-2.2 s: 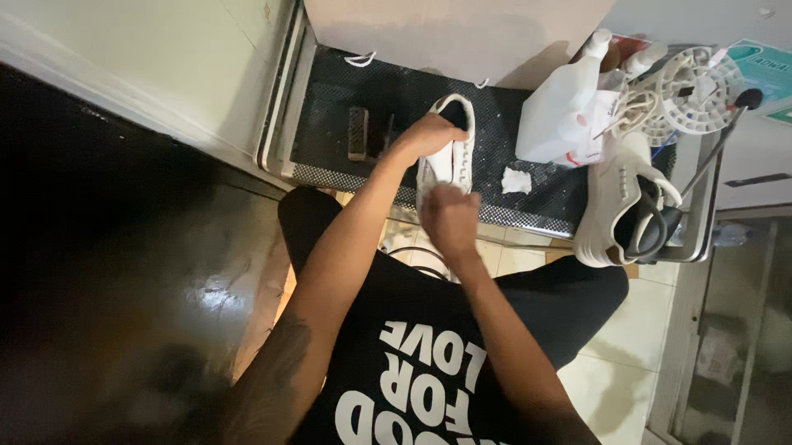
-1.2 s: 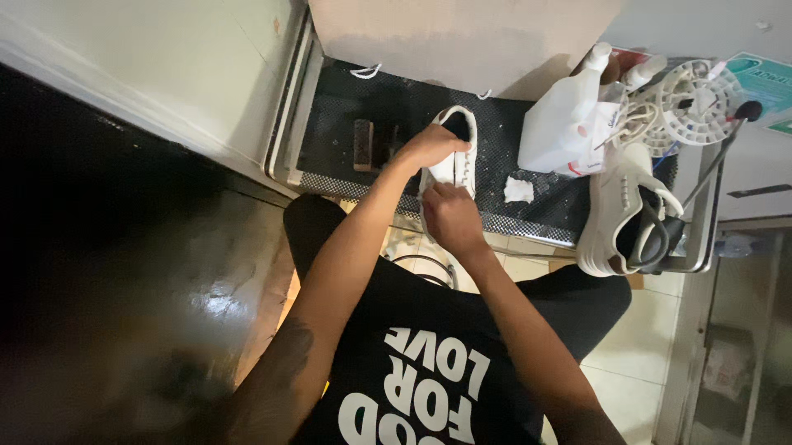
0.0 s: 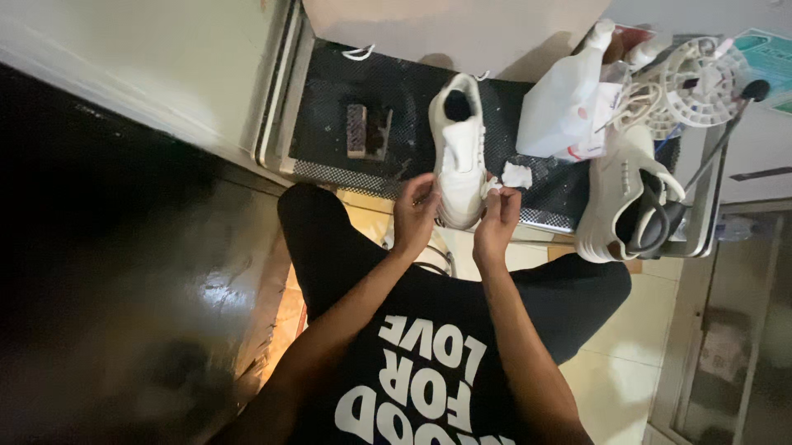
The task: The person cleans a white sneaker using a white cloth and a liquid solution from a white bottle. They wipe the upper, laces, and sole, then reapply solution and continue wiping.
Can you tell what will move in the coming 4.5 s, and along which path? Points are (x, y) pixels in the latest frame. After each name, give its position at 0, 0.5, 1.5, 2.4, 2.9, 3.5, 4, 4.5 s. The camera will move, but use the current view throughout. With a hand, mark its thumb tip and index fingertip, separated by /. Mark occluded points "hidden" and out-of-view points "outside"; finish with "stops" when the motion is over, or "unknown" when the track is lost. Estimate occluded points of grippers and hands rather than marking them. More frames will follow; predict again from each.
white sneaker with brown heel tab: (459, 152) (460, 139) (479, 125) (498, 130) (487, 118) (475, 109) (487, 117) (491, 123)
small crumpled white cloth: (493, 187) (491, 182) (478, 246) (475, 235) (467, 230) (469, 223) (471, 217) (479, 225)
left hand: (440, 195)/(433, 178) (462, 184)/(464, 165) (435, 215)/(425, 172) (450, 197)/(442, 132) (450, 196)/(444, 127) (433, 194)/(420, 120) (452, 197)/(448, 120) (455, 202)/(445, 129)
right hand: (496, 197)/(497, 200) (491, 193)/(495, 192) (491, 264)/(481, 259) (484, 244)/(477, 240) (471, 241)/(465, 229) (454, 242)/(450, 238) (476, 232)/(476, 208) (493, 236)/(495, 216)

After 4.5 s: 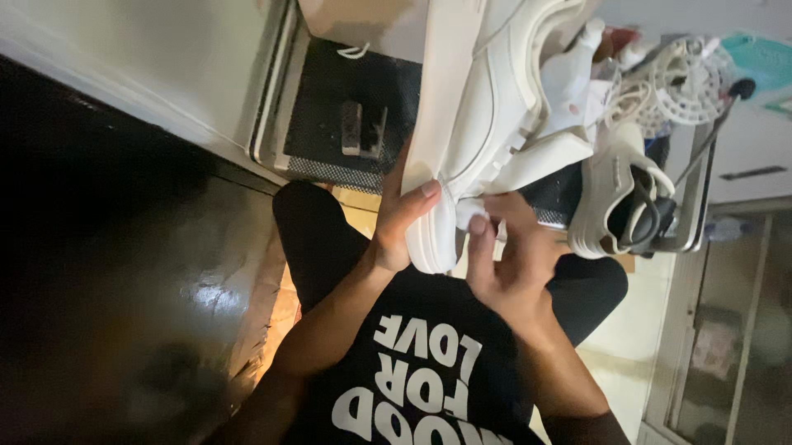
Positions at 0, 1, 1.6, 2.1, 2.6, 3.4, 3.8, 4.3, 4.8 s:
white sneaker with brown heel tab: (483, 114) (488, 120) (452, 120) (445, 114) (446, 116) (368, 145) (374, 131) (374, 132) (371, 122)
small crumpled white cloth: (471, 214) (470, 228) (455, 211) (464, 223) (470, 216) (480, 205) (485, 202) (490, 199) (483, 217)
left hand: (447, 192)/(437, 121) (441, 223)/(437, 143) (401, 228)/(393, 187) (416, 228)/(397, 129) (444, 226)/(383, 126) (447, 233)/(422, 165) (452, 208)/(410, 141) (412, 194)/(383, 135) (437, 198)/(390, 130)
right hand: (484, 225)/(487, 205) (471, 239)/(476, 225) (450, 217)/(457, 211) (461, 227)/(474, 225) (472, 231)/(486, 227) (481, 214)/(494, 225) (493, 181)/(505, 188) (469, 193)/(479, 205) (457, 203)/(470, 217)

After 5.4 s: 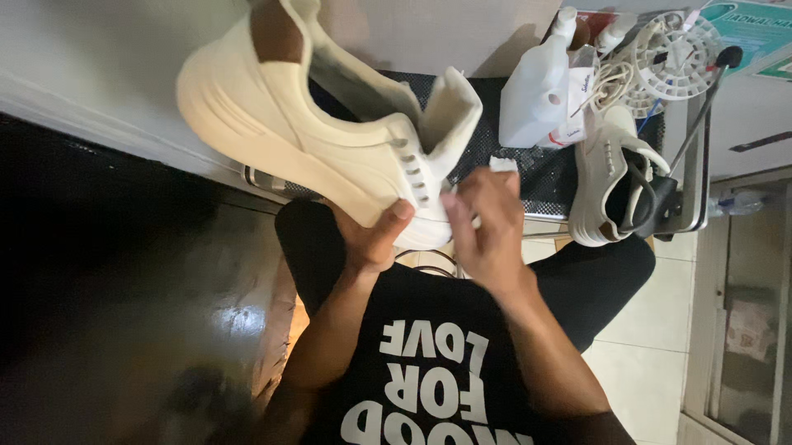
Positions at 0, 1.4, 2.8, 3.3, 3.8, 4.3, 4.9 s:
white sneaker with brown heel tab: (340, 138) (417, 137) (369, 169) (371, 136) (371, 138) (370, 146) (379, 134)
small crumpled white cloth: (450, 193) (438, 227) hidden (453, 209) (461, 198) (467, 202) (474, 208)
left hand: (414, 205)/(341, 148) (423, 211)/(411, 167) (432, 210)/(398, 166) (404, 176)/(376, 128) (417, 178)/(387, 140) (426, 184)/(386, 141) (417, 181)/(394, 144)
right hand: (447, 198)/(453, 216) (442, 237)/(436, 231) (470, 186)/(471, 193) (452, 213)/(449, 212) (455, 202)/(454, 205) (475, 180)/(471, 186) (456, 205)/(458, 210)

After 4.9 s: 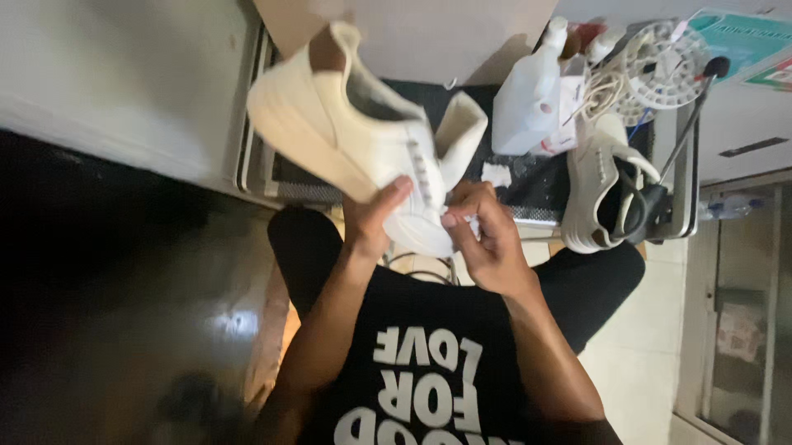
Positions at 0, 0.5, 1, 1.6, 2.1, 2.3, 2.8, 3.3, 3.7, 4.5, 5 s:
white sneaker with brown heel tab: (371, 146) (381, 144) (368, 164) (357, 154) (347, 164) (342, 160) (351, 158) (355, 170) (402, 153) (406, 161) (398, 158)
small crumpled white cloth: (465, 221) (440, 216) (447, 202) (454, 187) (443, 180) (445, 196) (451, 195) (452, 190) hidden hidden (422, 181)
left hand: (409, 192)/(387, 155) (428, 180)/(399, 148) (426, 203)/(392, 166) (425, 186)/(382, 148) (411, 193)/(358, 153) (403, 198)/(354, 161) (413, 209)/(369, 169) (406, 207)/(371, 166) (377, 149)/(393, 130) (399, 132)/(388, 140) (400, 132)/(382, 132)
right hand: (447, 218)/(449, 223) (438, 221)/(436, 227) (456, 181)/(450, 181) (451, 198)/(449, 197) (440, 192)/(443, 198) (443, 201)/(451, 213) (445, 203)/(453, 212) (445, 199)/(456, 205) (505, 181)/(517, 172) (433, 209)/(429, 207) (429, 199)/(417, 173)

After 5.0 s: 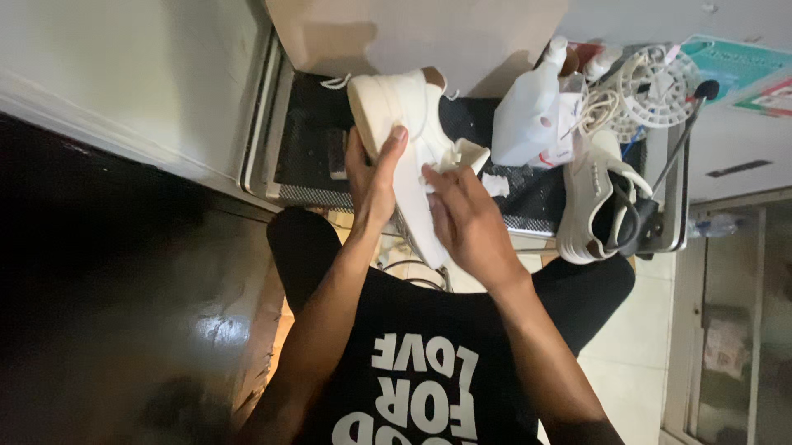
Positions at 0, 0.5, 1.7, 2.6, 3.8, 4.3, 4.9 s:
white sneaker with brown heel tab: (406, 161) (425, 167) (426, 168) (414, 154) (409, 113) (424, 152) (436, 165)
small crumpled white cloth: (428, 183) (442, 190) (440, 197) (434, 215) (517, 163) (506, 166) hidden
left hand: (409, 135)/(390, 135) (435, 145)/(412, 142) (424, 154)/(407, 146) (414, 137)/(395, 127) (422, 142)/(368, 94) (429, 196)/(394, 173) (416, 226)/(438, 198)
right hand: (435, 201)/(424, 176) (445, 202)/(440, 195) (440, 207)/(443, 209) (433, 222)/(428, 219) (523, 172)/(521, 173) (514, 175)/(518, 177) (439, 172)/(433, 165)

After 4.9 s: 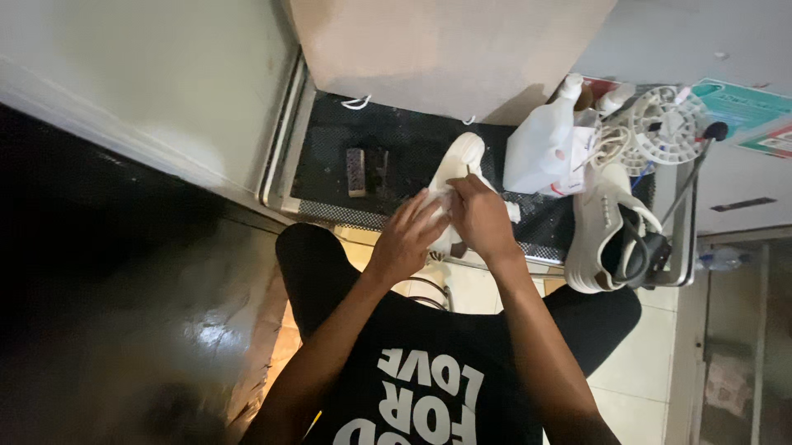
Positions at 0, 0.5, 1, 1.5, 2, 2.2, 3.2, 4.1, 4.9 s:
white sneaker with brown heel tab: (452, 192) (444, 197) (446, 187) (445, 195) (447, 193) (451, 193) (440, 174) (440, 183) (448, 178)
small crumpled white cloth: hidden hidden hidden hidden hidden (430, 238) (539, 153) (496, 210) (541, 215)
left hand: (427, 249)/(452, 223) (425, 254)/(444, 229) (423, 251)/(427, 240) (428, 245)/(432, 236) (426, 245)/(432, 234) (422, 244)/(426, 234) (430, 228)/(405, 190) (454, 164)/(448, 174) (446, 177)/(443, 155)
right hand: (454, 198)/(449, 191) (450, 172)/(449, 168) (425, 225)/(422, 226) (440, 193)/(444, 197) (455, 197)/(458, 192) (444, 231)/(446, 230) (549, 159)/(542, 164) (498, 229)/(497, 212) (544, 218)/(536, 212)

